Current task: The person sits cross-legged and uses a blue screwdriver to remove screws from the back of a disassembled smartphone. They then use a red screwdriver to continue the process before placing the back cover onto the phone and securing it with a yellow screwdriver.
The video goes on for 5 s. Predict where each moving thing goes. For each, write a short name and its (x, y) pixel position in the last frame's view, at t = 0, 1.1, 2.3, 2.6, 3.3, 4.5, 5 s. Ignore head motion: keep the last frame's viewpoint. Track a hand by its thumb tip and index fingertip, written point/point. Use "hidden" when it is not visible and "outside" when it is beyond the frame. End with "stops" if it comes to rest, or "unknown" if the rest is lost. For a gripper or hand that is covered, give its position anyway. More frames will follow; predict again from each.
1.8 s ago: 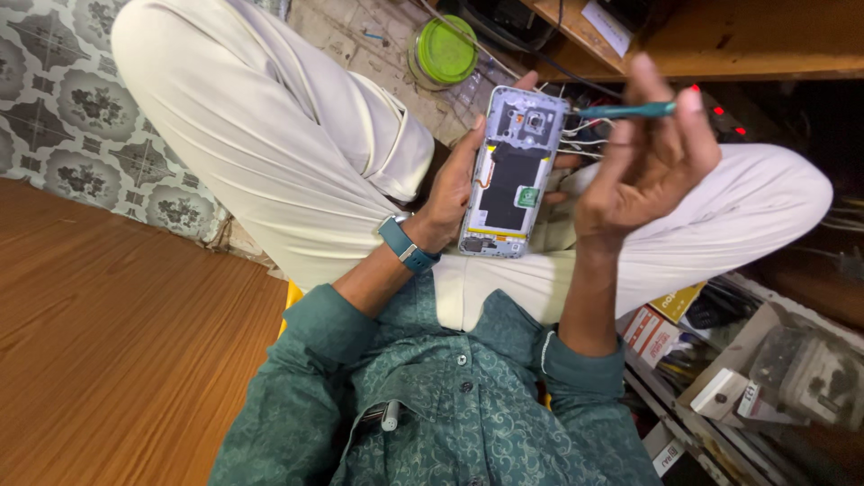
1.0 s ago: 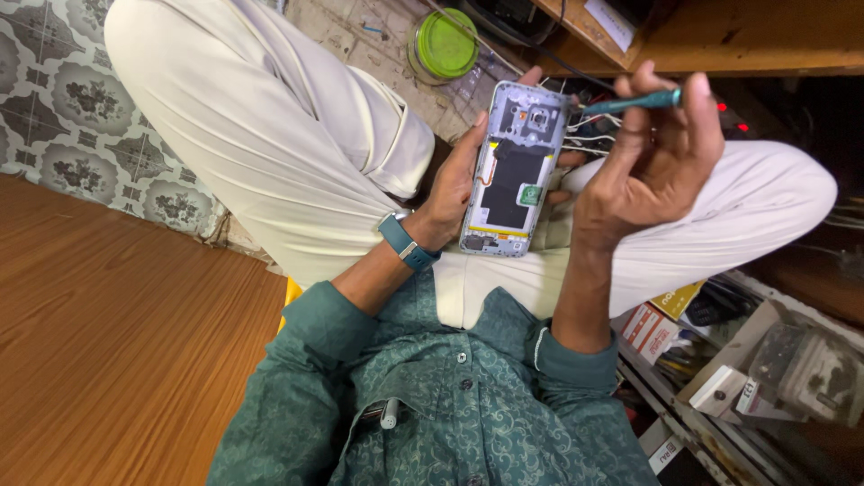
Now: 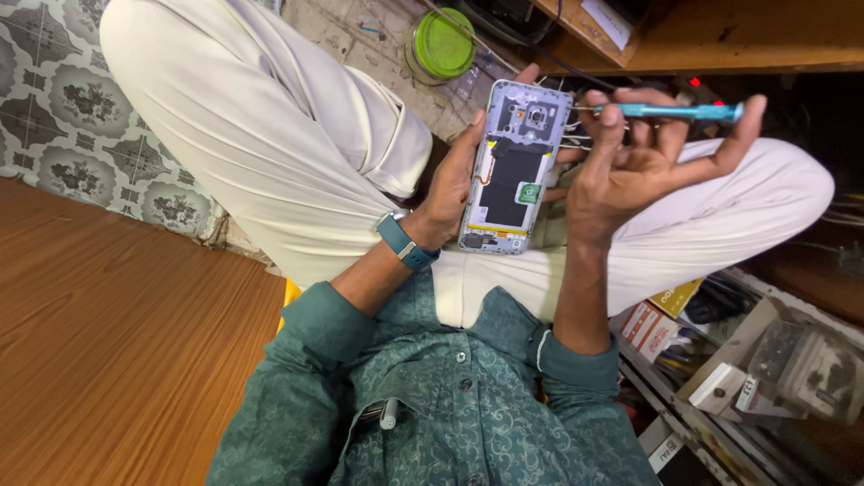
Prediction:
blue screwdriver: (661, 111) (618, 120) (619, 106) (641, 100) (674, 117) (644, 122) (611, 105)
small black square magnet: hidden hidden hidden hidden hidden (574, 109) (541, 95)
left hand: (478, 109)/(527, 72) (485, 113)/(534, 85) (478, 109)/(528, 73) (480, 108)/(529, 71) (478, 111)/(525, 73) (483, 110)/(531, 74) (485, 124)/(528, 107)
right hand: (616, 105)/(750, 124) (595, 115)/(662, 116) (631, 115)/(685, 96) (617, 107)/(718, 88) (610, 137)/(716, 97) (569, 125)/(700, 84) (508, 111)/(611, 55)

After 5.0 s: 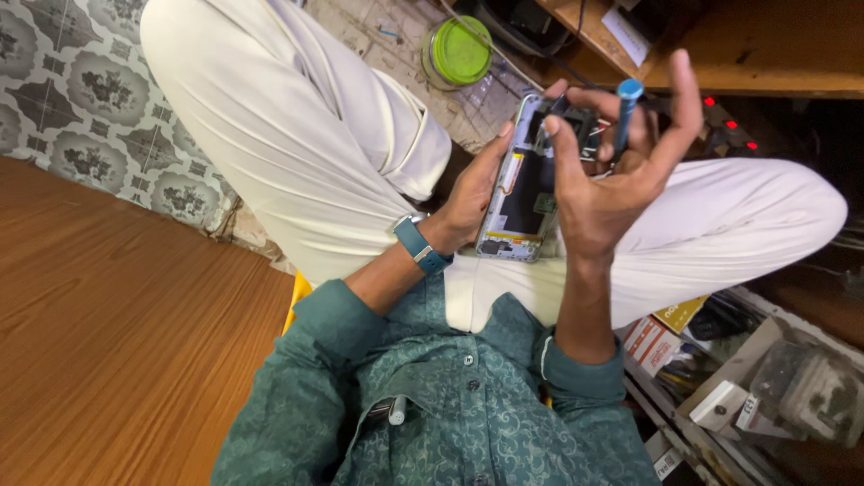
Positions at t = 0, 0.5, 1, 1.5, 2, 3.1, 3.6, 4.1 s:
opened smartphone: (524, 178) (520, 180) (524, 168) (525, 164) (523, 169) (520, 167) (524, 162) (496, 74)
blue screwdriver: (624, 119) (592, 98) (619, 177) (605, 152) (687, 176) (642, 145) (674, 161) (609, 164)
small black square magnet: (556, 107) (536, 106) (562, 154) (522, 162) (514, 166) (512, 164) (516, 158) (487, 58)
left hand: (499, 132)/(542, 118) (510, 124)/(549, 118) (493, 114)/(547, 77) (489, 111)/(544, 75) (487, 111)/(545, 76) (487, 110)/(539, 79) (481, 113)/(542, 62) (437, 26)/outside
right hand: (523, 121)/(627, 70) (546, 119)/(650, 77) (547, 164)/(642, 136) (532, 174)/(611, 123) (648, 148)/(707, 138) (599, 140)/(716, 155) (633, 150)/(771, 176) (564, 161)/(698, 178)

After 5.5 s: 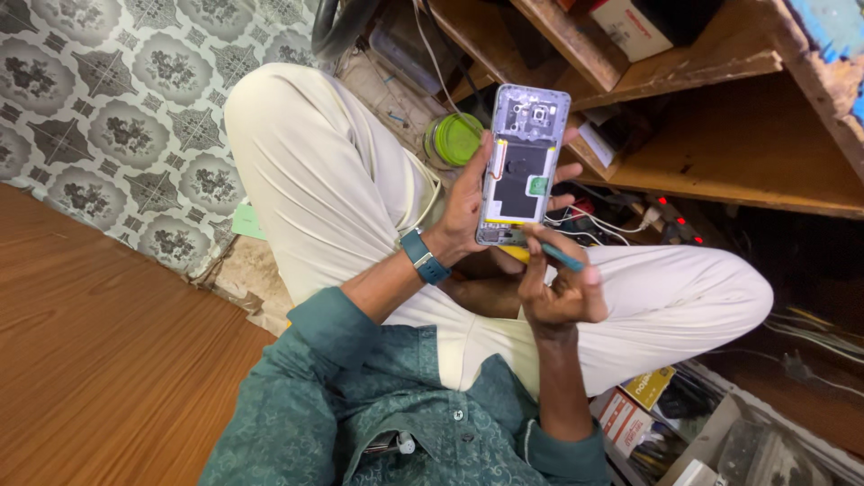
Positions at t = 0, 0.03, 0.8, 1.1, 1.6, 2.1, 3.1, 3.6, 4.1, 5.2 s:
blue screwdriver: (556, 254) (552, 257) (564, 239) (566, 239) (566, 230) (579, 230) (600, 246) (570, 258) (571, 252) (568, 248)
right hand: (531, 244)/(578, 264) (528, 247)/(572, 266) (556, 243)/(606, 245) (578, 237)/(618, 231) (571, 233)/(613, 222) (570, 232)/(637, 230) (575, 242)/(662, 258) (553, 245)/(608, 261) (551, 242)/(605, 256) (581, 254)/(611, 249)

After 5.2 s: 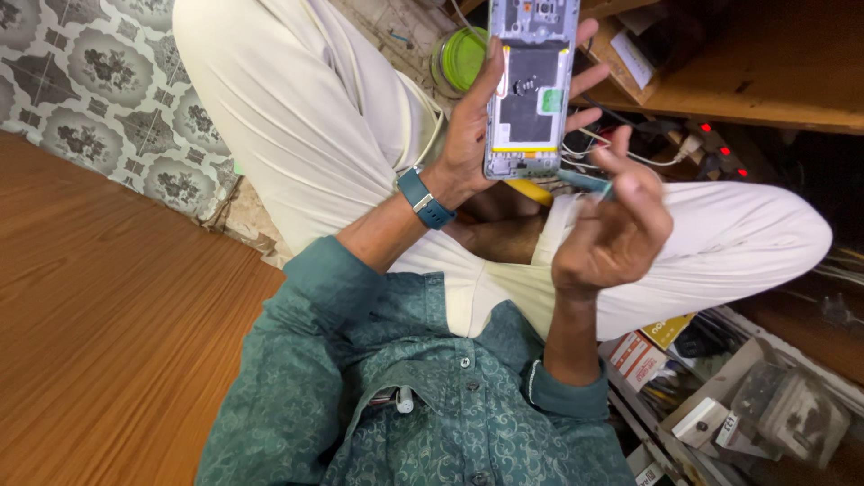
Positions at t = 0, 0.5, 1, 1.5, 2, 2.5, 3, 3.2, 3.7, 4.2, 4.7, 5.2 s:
blue screwdriver: (581, 181) (586, 180) (617, 182) (634, 169) (610, 179) (569, 193) (571, 189) (579, 179) (567, 176) (574, 172) (612, 169) (592, 104)
left hand: (490, 44)/(555, 16) (486, 43)/(565, 23) (483, 40)/(563, 20) (472, 40)/(560, 20) (477, 39)/(560, 16) (479, 41)/(551, 13) (478, 40)/(552, 14) (481, 40)/(558, 15) (482, 40)/(555, 16) (481, 36)/(558, 15) (482, 36)/(555, 12) (476, 39)/(569, 26)
right hand: (597, 188)/(632, 180) (600, 180)/(635, 171) (594, 181)/(682, 183) (593, 170)/(718, 174) (572, 180)/(681, 186) (547, 180)/(605, 198) (560, 183)/(619, 189) (576, 180)/(639, 174) (581, 169)/(621, 164) (588, 173)/(640, 159) (562, 168)/(694, 170) (556, 126)/(590, 79)

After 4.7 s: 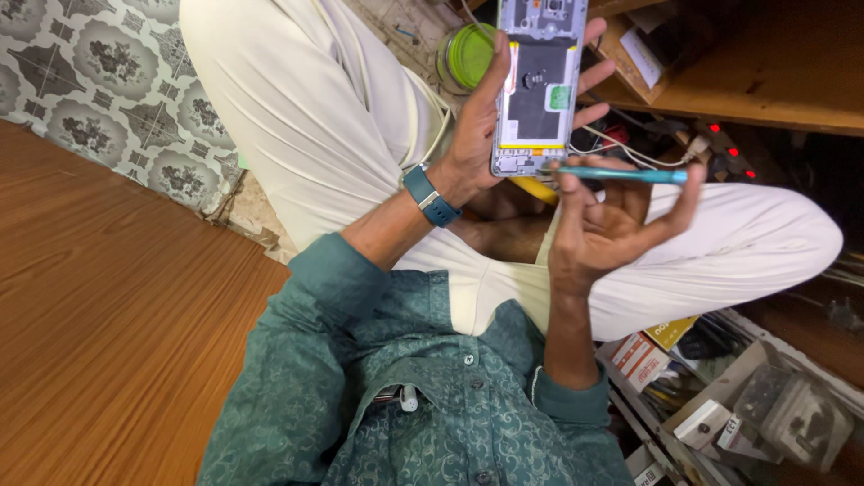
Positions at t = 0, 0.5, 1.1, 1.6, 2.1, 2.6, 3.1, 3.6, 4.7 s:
blue screwdriver: (621, 174) (602, 108) (569, 195) (613, 210) (562, 201) (565, 214) (589, 225) (604, 242) (580, 256)
small black square magnet: (535, 81) (542, 89) (539, 162) (575, 166) (541, 164) (536, 164) (572, 163) (593, 177) (573, 183)
left hand: (493, 38)/(567, 16) (488, 41)/(581, 30) (493, 39)/(580, 25) (487, 38)/(573, 19) stops
right hand: (570, 172)/(704, 177) (565, 130)/(601, 84) (557, 175)/(621, 136) (570, 180)/(657, 151) (573, 178)/(665, 147) (547, 174)/(618, 141) (573, 173)/(643, 153) (594, 185)/(667, 181) (574, 190)/(642, 188)

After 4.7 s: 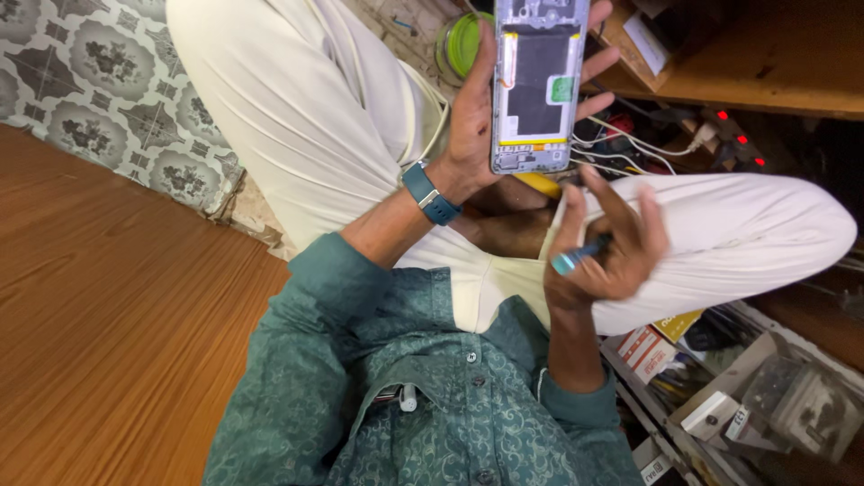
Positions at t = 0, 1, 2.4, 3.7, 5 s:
opened smartphone: (539, 73) (540, 73) (543, 73) (495, 82) (491, 82)
blue screwdriver: (581, 254) (603, 232) (614, 182) hidden hidden
small black square magnet: (574, 178) hidden (539, 105) (470, 98) (465, 103)
left hand: (479, 26)/(571, 6) (480, 26)/(574, 5) (488, 30)/(572, 6) (452, 46)/(526, 7) (445, 36)/outside
right hand: (575, 185)/(645, 183) (596, 164)/(677, 156) (579, 175)/(679, 194) (459, 258)/(438, 241) (698, 245)/(724, 190)

